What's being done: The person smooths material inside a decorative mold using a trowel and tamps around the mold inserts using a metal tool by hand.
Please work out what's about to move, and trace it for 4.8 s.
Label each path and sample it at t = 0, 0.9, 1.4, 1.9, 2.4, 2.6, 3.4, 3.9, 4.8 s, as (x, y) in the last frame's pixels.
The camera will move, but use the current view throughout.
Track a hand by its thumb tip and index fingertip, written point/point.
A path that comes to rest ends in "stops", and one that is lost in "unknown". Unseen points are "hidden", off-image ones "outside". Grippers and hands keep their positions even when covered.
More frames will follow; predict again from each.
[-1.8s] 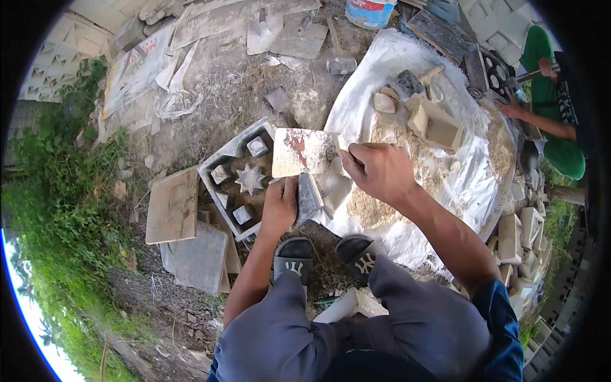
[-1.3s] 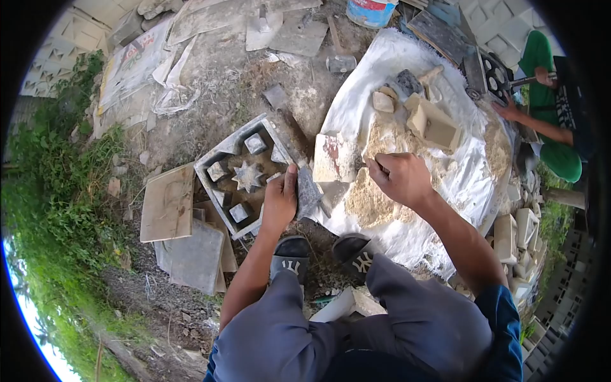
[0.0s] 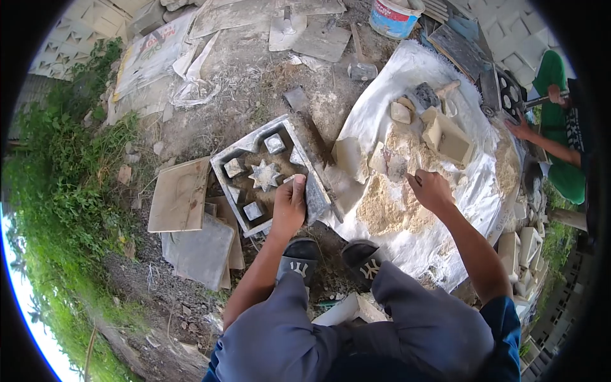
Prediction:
square-bladed trowel with wooden handle: (394, 166) (394, 192) (393, 208) (393, 208) hidden hidden hidden hidden hidden
metal tamping tool with flat block head: (318, 199) (282, 174) (220, 170) (222, 163) (233, 183) (235, 183) (262, 152) (252, 156) (272, 169)
left hand: (298, 174)/(306, 195) (223, 174)/(216, 156) (198, 185)/(203, 176) (238, 181)/(231, 173) (249, 193)/(237, 174) stops
right hand: (411, 177)/(420, 185) (337, 194)/(354, 197) (206, 184)/(207, 153) (230, 30)/(273, 94) (217, 119)/(245, 153) (215, 111)/(240, 141) (219, 154)/(241, 172) (208, 156)/(228, 166) (244, 152)/(260, 167)

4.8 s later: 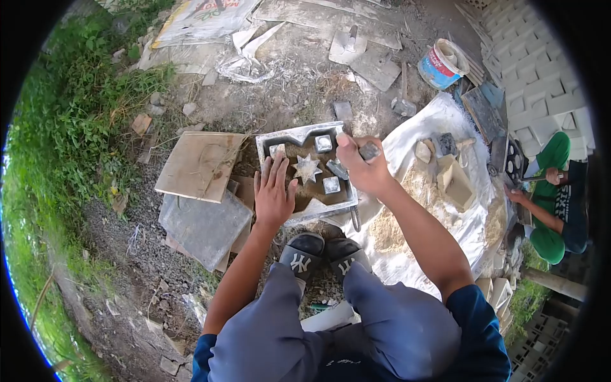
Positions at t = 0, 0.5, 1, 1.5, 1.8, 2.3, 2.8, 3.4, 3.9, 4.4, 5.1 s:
metal tamping tool with flat block head: (351, 162) (348, 159) (347, 161) (345, 165) (342, 165) (339, 166) (347, 169) (341, 172) (336, 168) (344, 178) (346, 162)
left hand: (295, 181)/(285, 159) (293, 181)/(285, 160) (290, 179)/(275, 156) (293, 178)/(275, 155) (291, 179)/(275, 155) (288, 177)/(272, 153) (272, 184)/(268, 164) stops
right hand: (336, 139)/(336, 157) (332, 124)/(345, 152) (350, 130)/(350, 155) (338, 144)/(342, 155) (333, 146)/(343, 162) (341, 137)/(336, 146) (369, 137)/(369, 171) (364, 140)/(363, 171) (365, 136)/(366, 167) (381, 144)/(373, 174) (375, 119)/(376, 156)

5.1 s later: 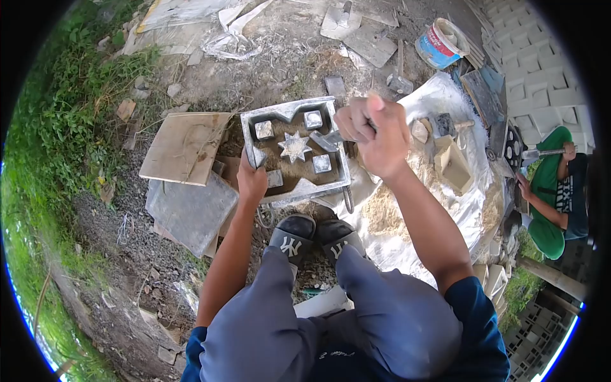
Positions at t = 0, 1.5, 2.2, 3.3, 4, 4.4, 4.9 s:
metal tamping tool with flat block head: (335, 138) (349, 116) (363, 113) (357, 110) (300, 108) (309, 106) (325, 103)
right hand: (369, 88)/(370, 131) (310, 120)/(332, 142) (321, 111)/(329, 129) (423, 42)/(399, 69) (296, 36)/(320, 86) (314, 26)/(342, 80) (334, 27)/(351, 77)

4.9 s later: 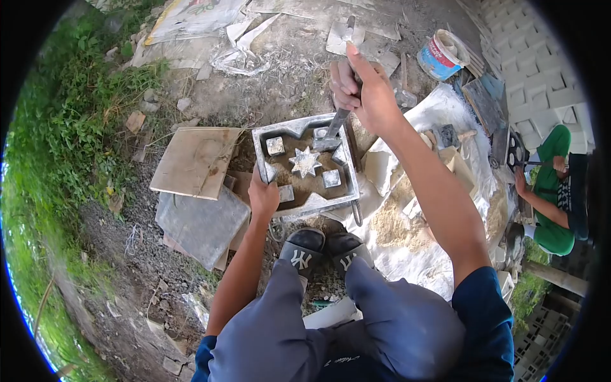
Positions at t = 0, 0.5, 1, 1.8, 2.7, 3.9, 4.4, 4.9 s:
metal tamping tool with flat block head: (338, 121) (354, 132) (343, 131) (341, 126) (341, 149) (331, 159) (341, 167) (341, 179)
right hand: (347, 49)/(362, 96) (368, 61)/(389, 109) (330, 49)/(356, 98) (365, 42)/(372, 93) (376, 99)/(379, 135) (332, 126)/(355, 165) (426, 84)/(410, 133) (418, 128)/(398, 161)

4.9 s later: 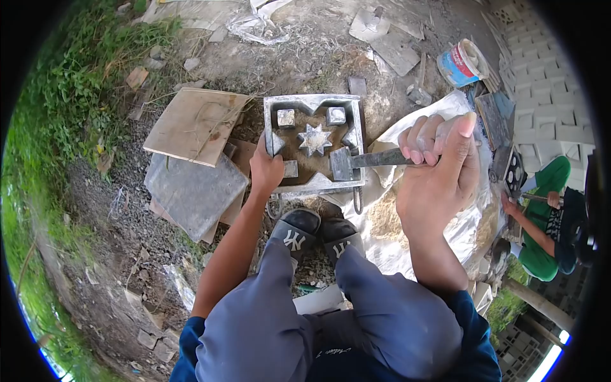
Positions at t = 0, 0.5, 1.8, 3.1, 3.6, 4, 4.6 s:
metal tamping tool with flat block head: (380, 159) (377, 154) (344, 162) (334, 167) (315, 161) (302, 155) (313, 155)
left hand: (274, 156)/(267, 129) (274, 156)/(267, 129) (274, 156)/(269, 130) (286, 146)/(269, 133) (278, 138)/(269, 135) stops
right hand: (469, 124)/(441, 152) (467, 130)/(428, 147) (376, 126)/(375, 166) (340, 136)/(362, 167) (304, 136)/(331, 159) (313, 118)/(335, 156) (333, 102)/(329, 141)

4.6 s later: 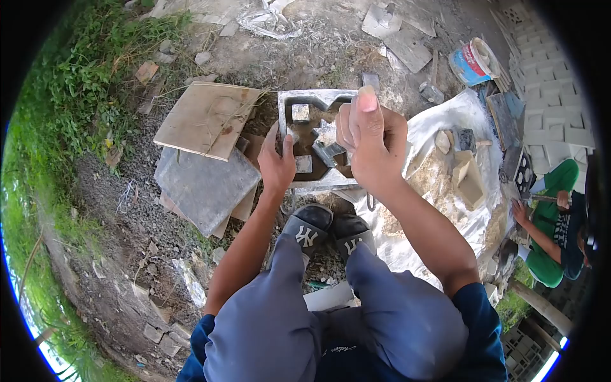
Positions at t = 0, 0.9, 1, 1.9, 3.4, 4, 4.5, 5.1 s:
metal tamping tool with flat block head: (334, 150) (306, 177) (302, 179) (304, 156) (323, 162) (312, 163) (317, 171) (325, 160)
left hand: (290, 134)/(279, 124) (321, 149)/(315, 175) (315, 152)/(311, 178) (318, 126)/(316, 156) (347, 142)/(334, 164) (337, 139)/(324, 165) (341, 142)/(326, 171) (345, 144)/(329, 171)
right hand: (357, 96)/(350, 136) (349, 152)/(357, 138) (349, 153)/(357, 139) (349, 152)/(357, 143) (354, 157)/(357, 139) stops

